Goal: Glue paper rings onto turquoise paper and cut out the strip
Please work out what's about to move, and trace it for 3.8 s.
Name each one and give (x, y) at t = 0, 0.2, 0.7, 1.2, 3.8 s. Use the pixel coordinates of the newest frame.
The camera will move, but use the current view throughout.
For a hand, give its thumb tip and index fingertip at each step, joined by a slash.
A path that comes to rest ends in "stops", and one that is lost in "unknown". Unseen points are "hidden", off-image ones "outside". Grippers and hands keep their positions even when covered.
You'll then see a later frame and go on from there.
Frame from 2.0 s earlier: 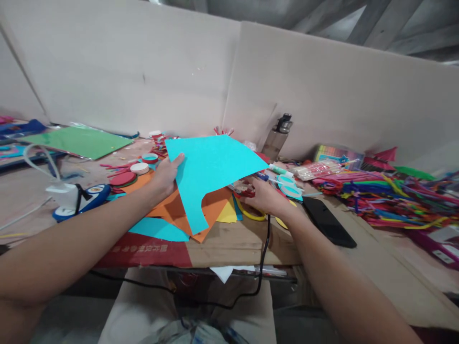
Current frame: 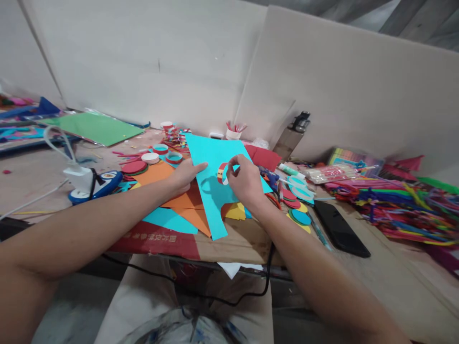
large turquoise paper sheet: (219, 167) (218, 167) (220, 169) (219, 170) (227, 188)
red and white paper ring: (224, 174) (224, 171) (219, 182) (213, 189) (191, 199)
left hand: (213, 163)/(212, 160) (214, 165)/(214, 161) (213, 164)/(212, 161) (212, 164)/(211, 161) (198, 172)/(193, 177)
right hand: (230, 166)/(228, 166) (231, 167)/(224, 164) (228, 184)/(223, 185) (220, 195)/(219, 191) (255, 181)/(251, 182)

